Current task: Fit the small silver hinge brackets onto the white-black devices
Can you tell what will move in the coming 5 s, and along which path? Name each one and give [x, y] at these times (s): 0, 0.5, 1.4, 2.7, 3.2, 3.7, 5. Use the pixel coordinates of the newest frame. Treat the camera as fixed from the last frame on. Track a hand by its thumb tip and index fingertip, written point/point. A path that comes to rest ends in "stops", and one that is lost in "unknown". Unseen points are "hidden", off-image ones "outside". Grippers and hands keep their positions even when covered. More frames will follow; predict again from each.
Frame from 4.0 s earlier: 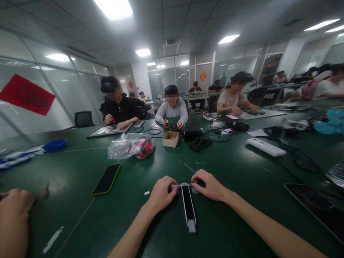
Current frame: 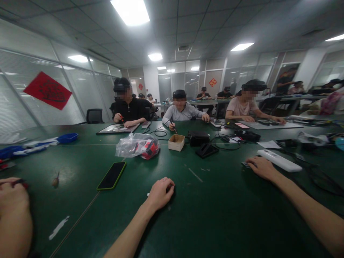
white-black elongated device: hidden [252, 167] [252, 166] hidden [267, 175] hidden [270, 175]

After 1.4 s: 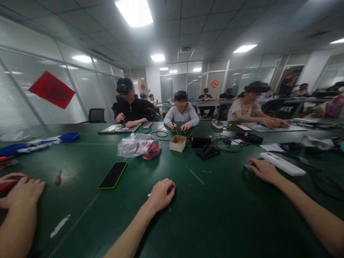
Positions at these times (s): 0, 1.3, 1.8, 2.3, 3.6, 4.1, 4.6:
white-black elongated device: [255, 168] hidden [269, 178] hidden [273, 178] stops
right hand: [251, 165]/[248, 164] [245, 157]/[243, 158] [251, 158]/[249, 158] unknown

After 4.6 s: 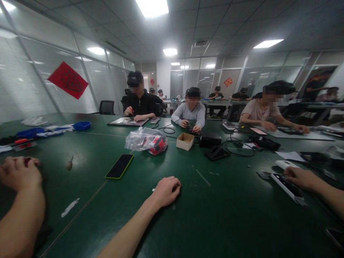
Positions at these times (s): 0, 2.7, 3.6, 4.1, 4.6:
white-black elongated device: [288, 188] [286, 178] [286, 177] stops
right hand: [287, 174]/[287, 175] [281, 180]/[289, 179] unknown

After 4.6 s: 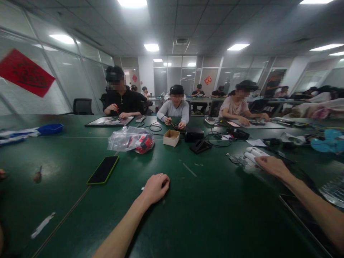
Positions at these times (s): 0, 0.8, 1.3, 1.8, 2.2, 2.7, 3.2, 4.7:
white-black elongated device: [255, 159] hidden hidden hidden [187, 201] [179, 201] [180, 201] hidden
left hand: [167, 183]/[169, 184] [168, 183]/[169, 184] [168, 183]/[169, 184] [168, 183]/[170, 184] [174, 188]/[172, 184] [172, 185]/[171, 184] [171, 185]/[171, 185] unknown

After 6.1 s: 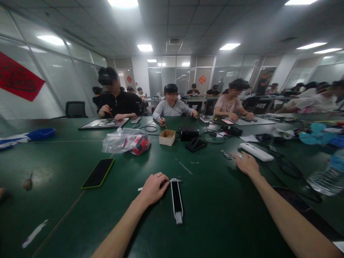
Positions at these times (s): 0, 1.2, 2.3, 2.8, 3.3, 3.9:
bunch of small silver hinge brackets: [230, 156] [219, 160] [203, 180] stops
right hand: [234, 152]/[241, 152] [215, 162]/[214, 155] [225, 163]/[228, 163] [220, 168]/[219, 171] [212, 170]/[210, 173] [210, 171]/[212, 175]

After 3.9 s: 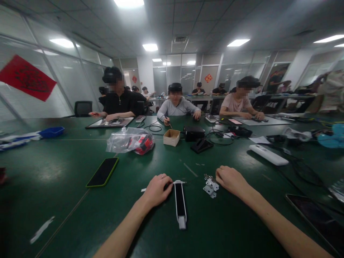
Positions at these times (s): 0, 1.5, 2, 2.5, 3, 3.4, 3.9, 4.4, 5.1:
right hand: [217, 174]/[218, 178] [191, 182]/[189, 184] [191, 183]/[187, 182] [189, 185]/[185, 183] [187, 183]/[184, 183] [186, 184]/[182, 180] stops

